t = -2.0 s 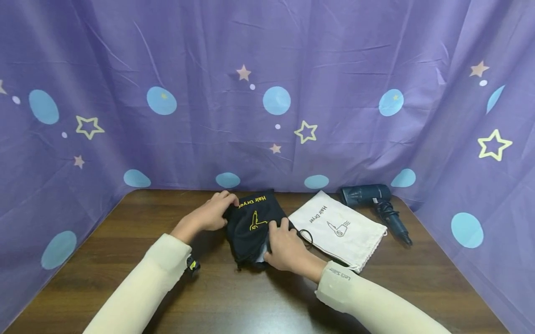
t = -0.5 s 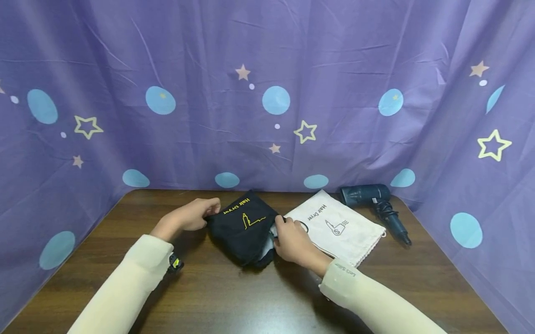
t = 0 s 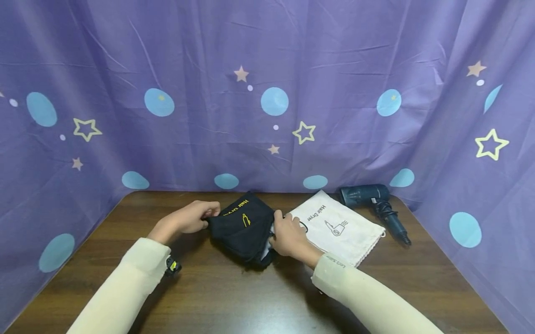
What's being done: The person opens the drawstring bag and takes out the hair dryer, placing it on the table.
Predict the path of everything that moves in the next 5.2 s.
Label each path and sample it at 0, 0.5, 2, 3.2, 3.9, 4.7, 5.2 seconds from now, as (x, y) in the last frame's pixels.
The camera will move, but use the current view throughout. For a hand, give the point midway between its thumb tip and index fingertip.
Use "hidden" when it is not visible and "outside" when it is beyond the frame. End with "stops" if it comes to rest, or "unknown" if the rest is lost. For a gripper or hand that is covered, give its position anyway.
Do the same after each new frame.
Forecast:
black drawstring bag with yellow print: (243, 229) (243, 231) (247, 233) (241, 233) (239, 240) (233, 240) (232, 240)
left hand: (203, 220) (200, 224) (228, 220) (217, 224) (228, 209) (225, 211) (223, 213)
right hand: (269, 230) (275, 232) (279, 228) (282, 226) (279, 224) (282, 223) (283, 223)

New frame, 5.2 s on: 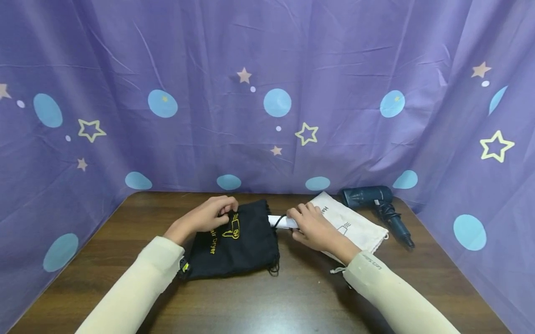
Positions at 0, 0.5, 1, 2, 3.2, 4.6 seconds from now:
black drawstring bag with yellow print: (234, 241) (233, 242) (233, 243) (230, 236) (228, 235) (212, 237)
white hair dryer: (278, 222) (277, 220) (274, 216) (271, 213) (272, 216) (276, 208)
left hand: (226, 214) (229, 213) (229, 213) (254, 251) (233, 257) (236, 264)
right hand: (285, 224) (287, 223) (290, 222) (289, 219) (290, 224) (302, 212)

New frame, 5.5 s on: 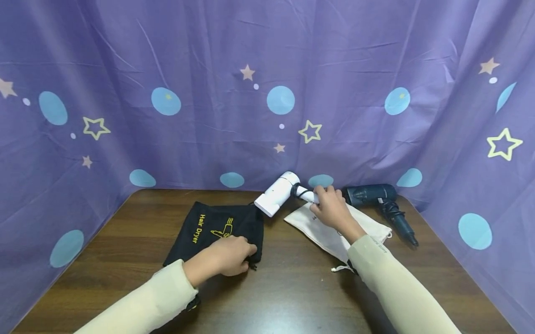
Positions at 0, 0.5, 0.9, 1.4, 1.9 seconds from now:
black drawstring bag with yellow print: (217, 237) (211, 235) (208, 238) stops
white hair dryer: (283, 193) (277, 191) (264, 196) (260, 198) (256, 197)
left hand: (241, 263) (222, 270) (211, 276) (193, 277) (190, 277)
right hand: (307, 199) (299, 203) (286, 206) (277, 208) (272, 212)

